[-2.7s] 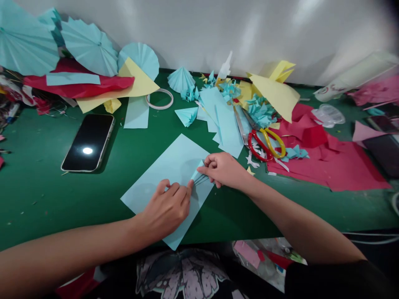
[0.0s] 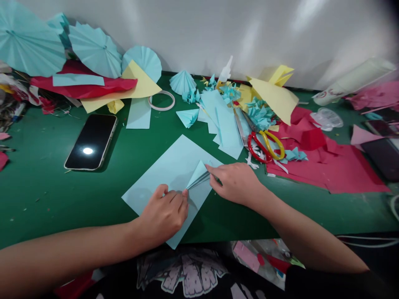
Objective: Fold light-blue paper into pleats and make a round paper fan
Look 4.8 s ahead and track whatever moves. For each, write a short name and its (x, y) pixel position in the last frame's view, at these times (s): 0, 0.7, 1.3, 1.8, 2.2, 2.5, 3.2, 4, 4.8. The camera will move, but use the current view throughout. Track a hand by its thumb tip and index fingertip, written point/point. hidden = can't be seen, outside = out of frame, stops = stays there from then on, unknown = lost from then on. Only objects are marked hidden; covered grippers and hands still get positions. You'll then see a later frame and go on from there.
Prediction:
left hand: (184, 201)/(189, 193) (184, 201)/(192, 188) (185, 201)/(195, 184) (186, 200)/(194, 185) (186, 199)/(194, 187) (186, 199)/(195, 186) (185, 203)/(192, 191) (182, 192)/(191, 187) (186, 189)/(189, 182)
right hand: (211, 174)/(206, 167) (201, 174)/(199, 176) (201, 176)/(201, 178) (196, 173)/(201, 176) (197, 172)/(202, 173) (200, 170)/(206, 170) (201, 168)/(204, 170) (197, 185)/(204, 177) (200, 187)/(200, 180)

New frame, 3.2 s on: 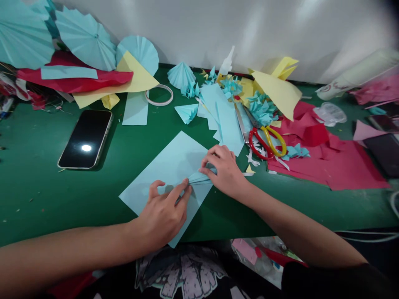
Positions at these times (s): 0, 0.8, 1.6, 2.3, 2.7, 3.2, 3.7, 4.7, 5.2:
pleated light-blue paper: (196, 179) (195, 177) (194, 179) (198, 184) (195, 151) (198, 139) (194, 135) (192, 142) (185, 139)
left hand: (184, 201)/(192, 189) (182, 191)/(191, 185) (185, 188)/(188, 180) (182, 186)/(189, 179) (182, 165)/(184, 170) (197, 159)/(188, 156) (193, 154)/(186, 153) (193, 162)/(188, 157) (188, 154)/(188, 155)
right hand: (201, 166)/(203, 168) (196, 183)/(204, 175) (200, 186)/(199, 178) (201, 178)/(198, 179) (211, 157)/(206, 143) (189, 148)/(193, 153) (194, 146)/(209, 143) (194, 151)/(200, 162) (188, 156)/(194, 155)

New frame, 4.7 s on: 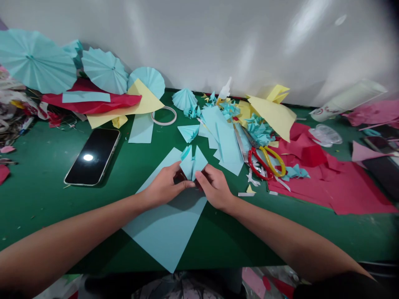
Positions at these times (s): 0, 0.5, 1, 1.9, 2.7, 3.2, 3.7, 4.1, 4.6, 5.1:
pleated light-blue paper: (193, 162) (187, 159) (195, 171) (196, 188) (196, 174) (197, 174) (192, 176) stops
left hand: (194, 182)/(189, 177) (189, 174)/(189, 175) (187, 176)/(187, 178) (186, 182)/(190, 185) (189, 177)/(177, 187) (188, 178)/(177, 187) (187, 179)/(187, 163) (185, 181)/(184, 173) (186, 181)/(185, 174) (187, 183)/(179, 174)
right hand: (196, 172)/(201, 182) (189, 176)/(195, 175) (190, 177)/(193, 176) (193, 185)/(192, 189) (204, 167)/(218, 183) (207, 162)/(208, 174) (194, 179)/(187, 176) (192, 179)/(188, 175) (189, 192)/(190, 167) (198, 178)/(190, 164)

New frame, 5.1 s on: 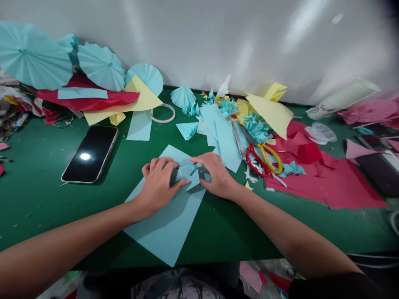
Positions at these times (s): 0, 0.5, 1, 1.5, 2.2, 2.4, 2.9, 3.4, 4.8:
pleated light-blue paper: (189, 174) (195, 187) (192, 192) (192, 184) (184, 170) (182, 171) (180, 168) (176, 165) (190, 194)
left hand: (186, 180)/(178, 171) (180, 177)/(183, 187) (180, 183)/(186, 193) (181, 182)/(188, 183) (187, 177)/(180, 172) (189, 180)/(183, 171) (187, 175)/(182, 166) (185, 172)/(178, 165) (190, 183)/(184, 192)
right hand: (197, 175)/(189, 161) (196, 183)/(197, 177) (197, 188)/(195, 192) (196, 183)/(198, 178) (191, 182)/(194, 179) (192, 182)/(192, 175) (192, 185)/(193, 168) (187, 182)/(193, 186) (191, 182)/(207, 190)

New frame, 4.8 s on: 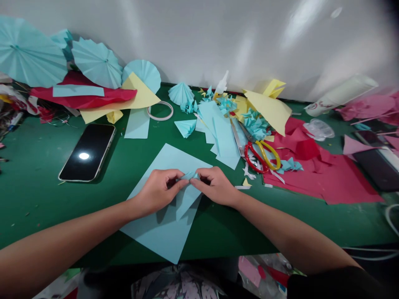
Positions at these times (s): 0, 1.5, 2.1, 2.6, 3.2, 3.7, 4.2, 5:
pleated light-blue paper: (188, 191) (185, 180) (184, 177) (184, 173) (186, 177) (185, 180) (186, 179) (186, 182)
left hand: (189, 180)/(182, 189) (189, 180)/(184, 177) (188, 179)/(185, 171) (185, 177)/(183, 169) (186, 181)/(187, 177) (189, 182)/(184, 179) (186, 181)/(184, 183) (189, 182)/(181, 187)
right hand: (190, 179)/(205, 187) (191, 173)/(198, 173) (192, 172)/(198, 173) (192, 171)/(197, 176) (193, 172)/(195, 174) (192, 174)/(197, 166) (190, 175)/(193, 175) (193, 170)/(195, 173)

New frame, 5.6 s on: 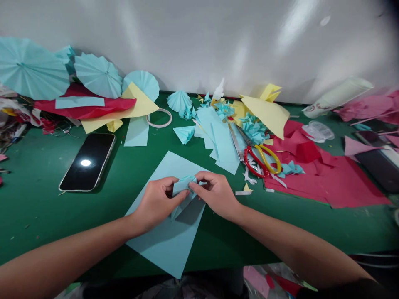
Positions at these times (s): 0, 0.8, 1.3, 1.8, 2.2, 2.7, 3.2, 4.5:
pleated light-blue paper: (184, 191) (185, 191) (186, 179) (192, 178) (189, 180) (187, 180) (194, 198) (178, 218)
left hand: (189, 190)/(176, 197) (189, 191)/(179, 197) (183, 181)/(179, 164) (183, 190)/(187, 188) (183, 197)/(186, 187) (178, 180)/(177, 178) (186, 185)/(184, 185) (192, 191)/(193, 205)
right hand: (189, 184)/(192, 187) (194, 178)/(195, 189) (194, 174)/(197, 166) (197, 171)/(198, 168) (194, 183)/(193, 183) (196, 178)/(195, 180) (195, 188)/(195, 190) (189, 190)/(189, 187)

